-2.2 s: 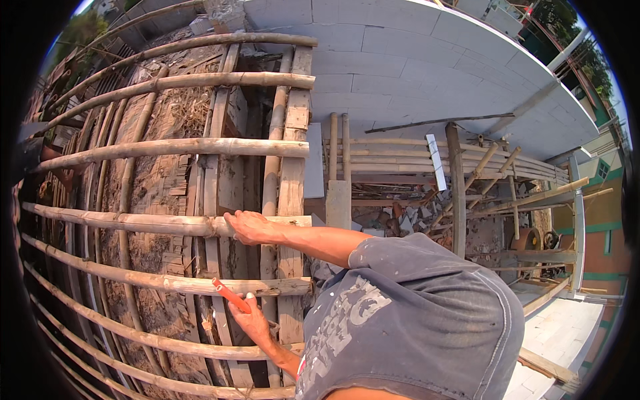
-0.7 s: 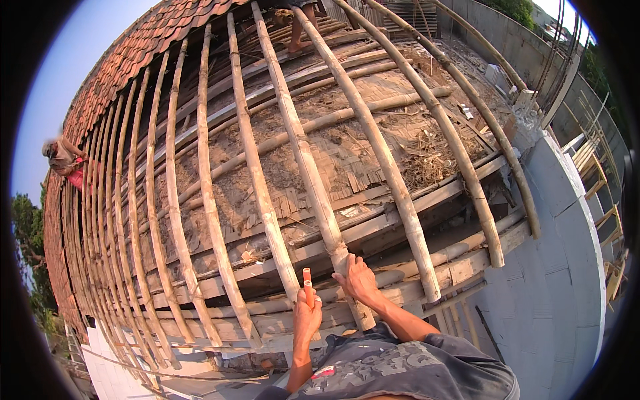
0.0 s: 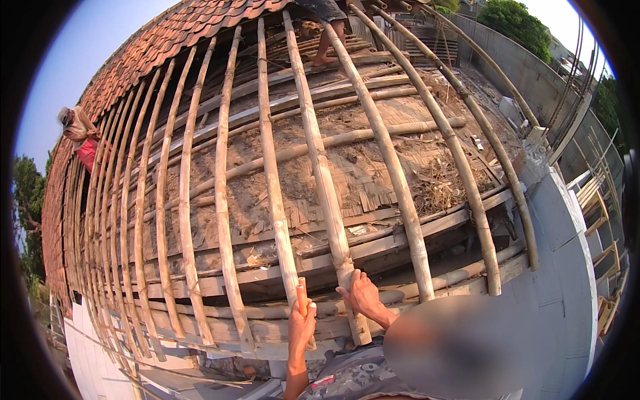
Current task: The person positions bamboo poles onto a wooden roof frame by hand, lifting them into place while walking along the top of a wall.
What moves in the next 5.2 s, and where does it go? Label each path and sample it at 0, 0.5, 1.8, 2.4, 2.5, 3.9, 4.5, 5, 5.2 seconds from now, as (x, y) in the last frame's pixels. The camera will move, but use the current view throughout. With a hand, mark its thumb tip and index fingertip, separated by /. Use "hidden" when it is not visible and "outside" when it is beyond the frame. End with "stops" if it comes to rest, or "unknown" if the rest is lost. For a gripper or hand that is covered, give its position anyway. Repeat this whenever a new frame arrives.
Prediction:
orange-handled pincers: (302, 299) (322, 307) (333, 271) (323, 268) (321, 268) (319, 270) (476, 244) (537, 231) (571, 233)
left hand: (314, 303)/(311, 302) (337, 308)/(334, 308) (348, 276)/(331, 273) (345, 272)/(320, 267) (342, 272)/(316, 268) (337, 275)/(310, 264) (479, 228)/(477, 234) (547, 231)/(540, 227) (533, 240)/(524, 234)
right hand: (340, 290)/(357, 277) (339, 293)/(354, 272) (486, 245)/(498, 238) (481, 251)/(489, 246) (478, 249)/(486, 246) (476, 251)/(486, 243) (496, 257)/(492, 242) (543, 249)/(544, 234) (572, 247)/(577, 236)

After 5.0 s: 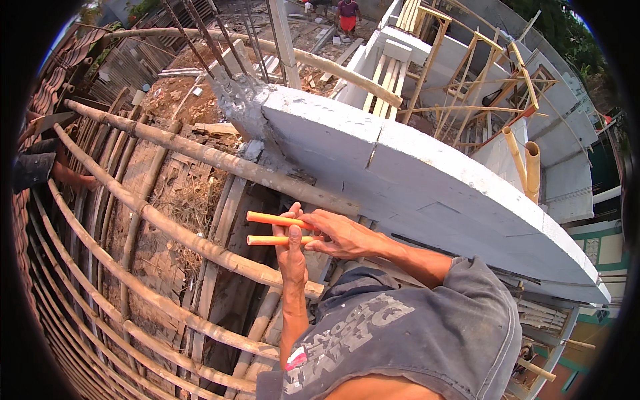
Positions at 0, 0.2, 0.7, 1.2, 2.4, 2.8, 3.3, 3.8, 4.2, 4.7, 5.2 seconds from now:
orange-handled pincers: (285, 231) (360, 163) (407, 133) (408, 137) (402, 146) (407, 145) (413, 136) stops
long brown bamboo pole: (195, 151) (195, 151) (195, 151) (195, 151) (195, 151) (195, 151) (195, 151) (170, 128) (161, 125) (161, 103) (152, 93)
left hand: (293, 228)/(291, 212) (291, 242)/(283, 231) (266, 259)/(264, 255) (273, 252)/(272, 249) (217, 266)/(199, 276) (228, 254)/(210, 264) (237, 251)/(217, 262) stops
right hand: (312, 248)/(303, 218) (377, 186)/(379, 156) (424, 152)/(430, 129) (423, 153)/(426, 132) (419, 161)/(421, 140) (423, 165)/(424, 138) (196, 145)/(197, 132) (142, 135)/(160, 118) (157, 139)/(165, 132) (155, 116)/(163, 109) (130, 105)/(140, 96)

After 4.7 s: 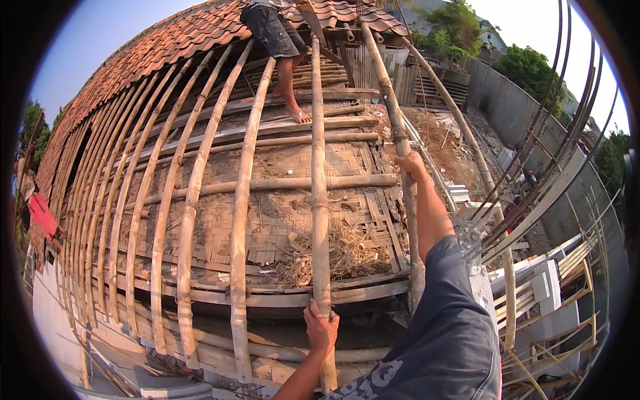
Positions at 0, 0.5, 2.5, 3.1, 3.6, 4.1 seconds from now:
long brown bamboo pole: (404, 155) (417, 149) hidden hidden hidden hidden
right hand: (397, 162)/(404, 164) (403, 140)/(413, 143) unknown

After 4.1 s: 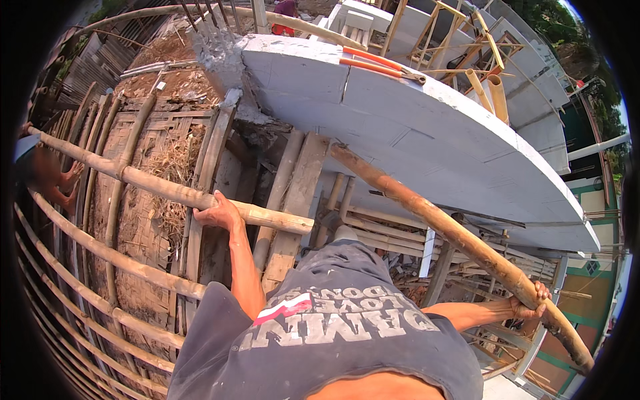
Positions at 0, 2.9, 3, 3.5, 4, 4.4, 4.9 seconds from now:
long brown bamboo pole: (485, 255) outside outside (273, 393) (261, 397) outside outside
left hand: (219, 190)/(197, 208) (271, 373)/outside (283, 372)/outside (342, 337)/(350, 358) outside outside outside

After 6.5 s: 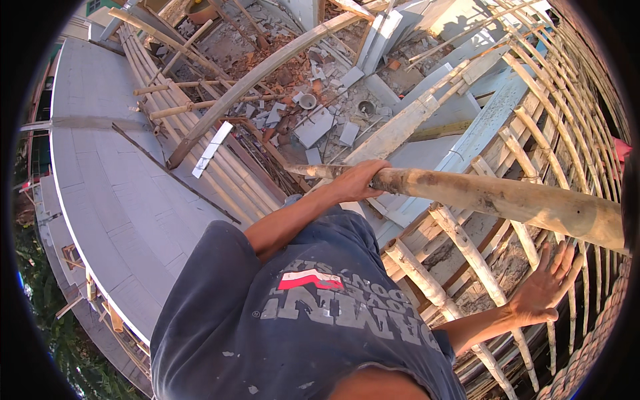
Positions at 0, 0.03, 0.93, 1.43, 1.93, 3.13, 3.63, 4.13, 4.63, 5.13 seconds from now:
long brown bamboo pole: (410, 182) (410, 181) (416, 147) (419, 128) (380, 133) (389, 164) (375, 139) (380, 130) (384, 137) (388, 141)
left hand: (383, 193)/(391, 167) (382, 191)/(391, 166) (401, 160)/(398, 122) (427, 148)/(420, 112) (386, 146)/(375, 122) (374, 175)/(374, 153) (346, 166)/(338, 143) (275, 217)/(274, 217) (271, 301)/(272, 301) (276, 302)/(276, 302)
right hand: (554, 316)/(577, 253) (564, 314)/(584, 247) (447, 134)/(454, 127) (380, 136)/(392, 123) (450, 170)/(457, 110) (435, 183)/(465, 157) (392, 147)/(411, 123) (381, 135)/(397, 127) (385, 144)/(400, 137) (390, 148)/(405, 141)

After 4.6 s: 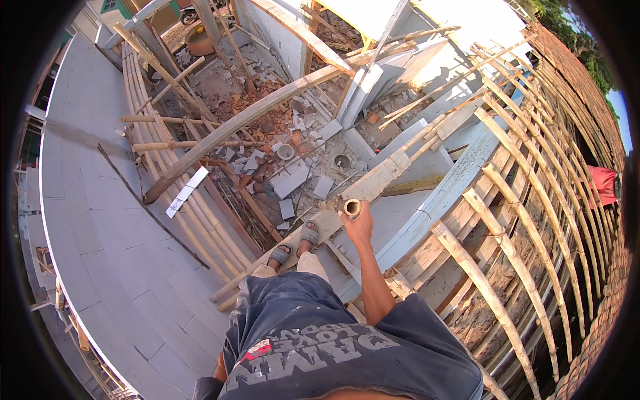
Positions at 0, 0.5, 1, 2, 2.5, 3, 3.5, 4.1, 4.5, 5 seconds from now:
long brown bamboo pole: (341, 205) (345, 209) (345, 211) (340, 210) (335, 210) (341, 215) (330, 224) (329, 233) (309, 233) (292, 238)
left hand: (231, 349)/(232, 349) (235, 351)/(236, 350) (241, 359)/(240, 358) (253, 361)/(249, 359) (243, 344)/(237, 341) (241, 300)/(233, 295) (235, 271)/(228, 260) (331, 245)/(334, 224) (311, 243)/(305, 225) (294, 247)/(287, 228)
right hand: (341, 213)/(357, 205) (347, 216)/(362, 209) (346, 215)/(361, 210) (340, 211)/(355, 205) (338, 216)/(353, 209) (333, 218)/(352, 208) (319, 232)/(334, 218) (321, 247)/(337, 229) (382, 258)/(401, 241) (372, 280)/(382, 260)

